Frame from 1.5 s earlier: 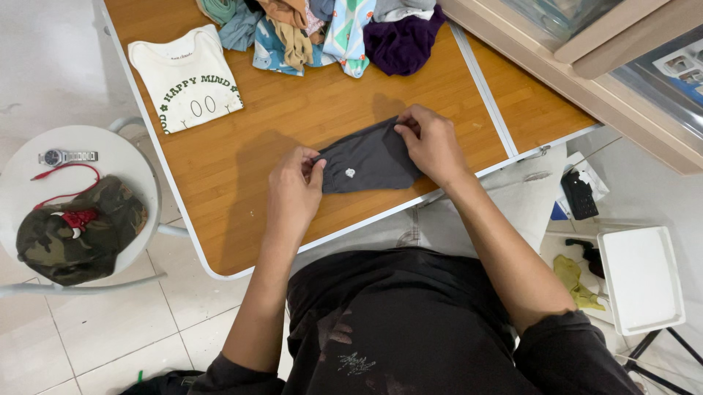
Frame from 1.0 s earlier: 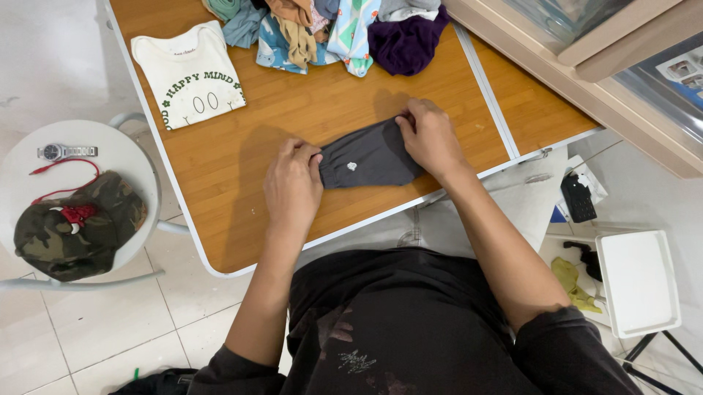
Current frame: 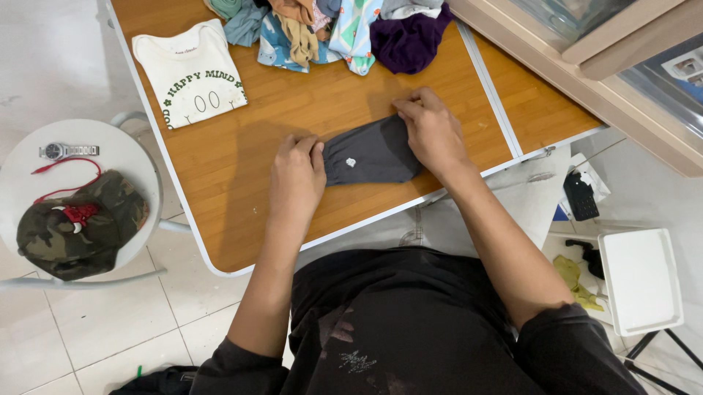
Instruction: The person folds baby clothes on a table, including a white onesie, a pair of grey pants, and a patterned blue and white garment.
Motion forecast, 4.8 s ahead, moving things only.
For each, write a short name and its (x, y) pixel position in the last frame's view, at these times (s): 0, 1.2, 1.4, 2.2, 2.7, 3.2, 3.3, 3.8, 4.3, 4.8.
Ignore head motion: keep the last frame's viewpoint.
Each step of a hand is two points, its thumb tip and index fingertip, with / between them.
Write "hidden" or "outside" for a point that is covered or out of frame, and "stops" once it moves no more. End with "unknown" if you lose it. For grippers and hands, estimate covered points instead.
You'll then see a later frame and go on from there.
dark grey baby pants: (371, 153) (381, 159) (382, 175) (397, 181) (400, 185) (382, 166) (377, 166) (385, 150) (383, 148) (373, 147)
left hand: (318, 145)/(314, 139) (338, 145)/(343, 128) (344, 132)/(335, 102) (384, 160)/(378, 131) (393, 160)/(395, 140) (360, 135)/(360, 117) (340, 133)/(338, 116) (333, 139)/(328, 122) (363, 163)/(358, 125) (426, 148)/(418, 115)
right hand: (404, 116)/(395, 106) (433, 160)/(431, 149) (433, 188)/(430, 174) (405, 159)/(410, 135) (408, 158)/(407, 137) (401, 179)/(401, 149) (408, 168)/(405, 152) (422, 117)/(425, 99) (394, 157)/(402, 118) (412, 160)/(421, 117)

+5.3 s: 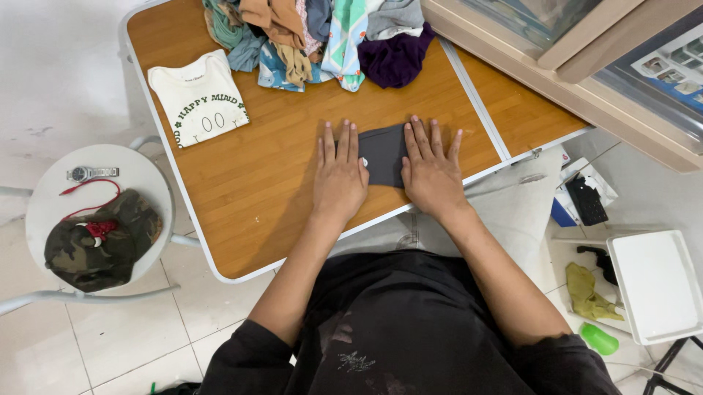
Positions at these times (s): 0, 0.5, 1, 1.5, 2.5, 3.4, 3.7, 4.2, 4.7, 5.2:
dark grey baby pants: (383, 155) (378, 151) (385, 146) (381, 152) (380, 156) (376, 160) (374, 112) (377, 153) stops
left hand: (362, 161)/(351, 126) (364, 162)/(354, 127) (405, 145)/(389, 116) (364, 164)/(357, 129) (339, 151)/(343, 132) (331, 157)/(329, 139) (327, 139)/(326, 121) (337, 175)/(336, 167) (352, 186)/(357, 160) (362, 182)/(368, 160)
right hand: (405, 160)/(411, 124) (372, 162)/(376, 125) (395, 163)/(404, 122) (397, 158)/(403, 121) (415, 143)/(411, 119) (410, 142)/(407, 128) (424, 127)/(419, 115) (421, 172)/(419, 163) (401, 182)/(393, 156) (385, 179)/(377, 159)

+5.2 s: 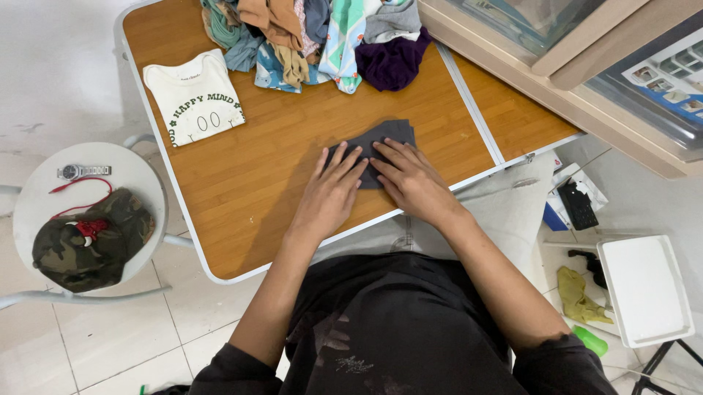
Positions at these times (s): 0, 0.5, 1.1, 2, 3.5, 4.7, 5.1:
left hand: (358, 183)/(364, 161) (356, 181)/(359, 156) (331, 189)/(333, 171) (336, 186)/(329, 170) (387, 159)/(372, 124) (351, 165)/(339, 126) (378, 162)/(374, 128)
right hand: (381, 180)/(373, 160) (392, 174)/(384, 154) (398, 187)/(396, 165) (397, 185)/(398, 169) (381, 162)/(388, 123) (387, 164)/(397, 124) (385, 165)/(396, 125)

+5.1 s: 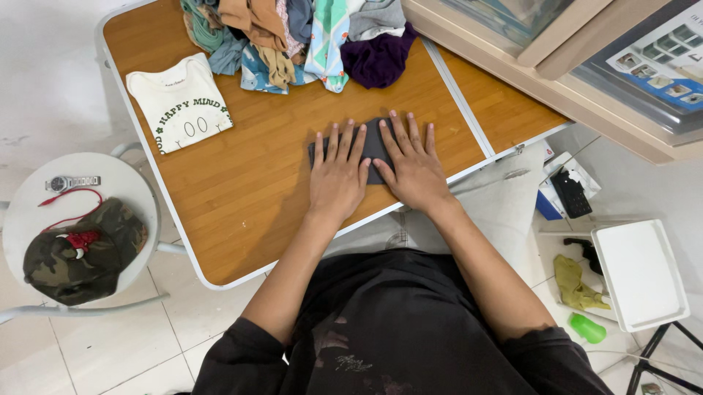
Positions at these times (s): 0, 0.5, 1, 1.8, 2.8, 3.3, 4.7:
dark grey baby pants: (370, 148) (356, 154) (356, 158) (322, 160) (320, 154) (311, 148) (285, 139)
blue, green and white patterned garment: (327, 45) (327, 45) (327, 45) (327, 45) (325, 36) (331, 55) (344, 95)
left hand: (368, 160)/(362, 125) (327, 159)/(318, 129) (323, 166)/(312, 150) (303, 169)/(304, 149) (294, 128)/(293, 107) (286, 113)/(279, 86) (289, 150)/(289, 147)
right hand: (374, 162)/(384, 122) (374, 162)/(384, 121) (378, 164)/(384, 124) (354, 184)/(347, 163) (326, 83)/(311, 53) (332, 83)/(334, 72) (325, 158)/(299, 149)

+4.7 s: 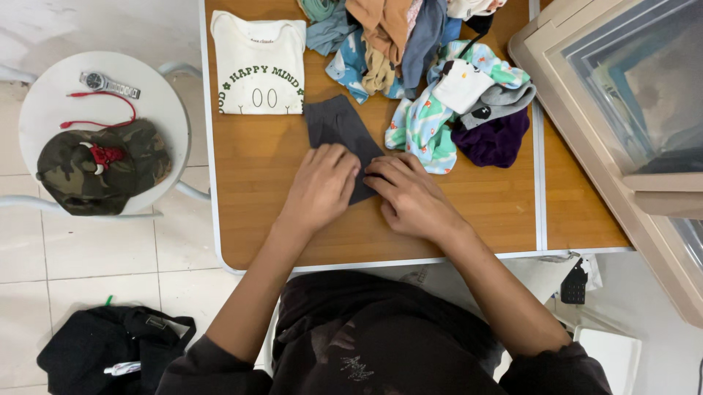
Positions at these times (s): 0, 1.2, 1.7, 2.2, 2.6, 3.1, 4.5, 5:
dark grey baby pants: (346, 143) (338, 147) (276, 161) (269, 162) (278, 156) stops
blue, green and white patterned garment: (426, 123) (426, 123) (426, 123) (426, 123) (419, 116) (409, 141) (386, 161) (438, 169)
white baby sock: (461, 87) (461, 87) (461, 87) (461, 87) (461, 87) (445, 114) (467, 143) (497, 119)
light grey baby sock: (500, 104) (500, 104) (500, 104) (500, 104) (500, 104) (495, 121) (514, 98) (527, 100)
left hand: (354, 173)/(355, 170) (313, 146)/(303, 138) (244, 155)/(223, 131) (287, 158)/(282, 135) (368, 165)/(369, 135) (401, 148)/(396, 116) (394, 154)/(401, 125) (457, 180)/(485, 153)
right hand: (388, 200)/(367, 181) (350, 138)/(354, 121) (288, 151)/(292, 134) (322, 138)/(322, 126) (403, 150)/(420, 115) (418, 188)/(408, 168) (478, 154)/(472, 115) (489, 167)/(501, 157)

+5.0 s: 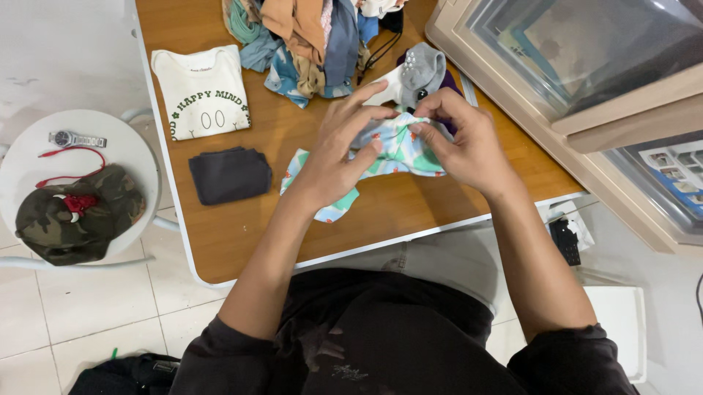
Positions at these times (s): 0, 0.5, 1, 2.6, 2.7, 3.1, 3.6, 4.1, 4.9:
blue, green and white patterned garment: (387, 151) (398, 151) (468, 141) (481, 79) (493, 87) (395, 146) (375, 142) (367, 149) (400, 179)
left hand: (379, 148)/(394, 116) (407, 114)/(405, 98) (426, 216)/(419, 166) (373, 146)/(370, 122) (359, 131)/(357, 108) (359, 149)/(371, 105) (390, 189)/(398, 173) (356, 160)/(364, 157) (398, 169)/(392, 159)
right hand: (413, 131)/(420, 119) (444, 169)/(450, 137) (568, 93)/(579, 85) unknown

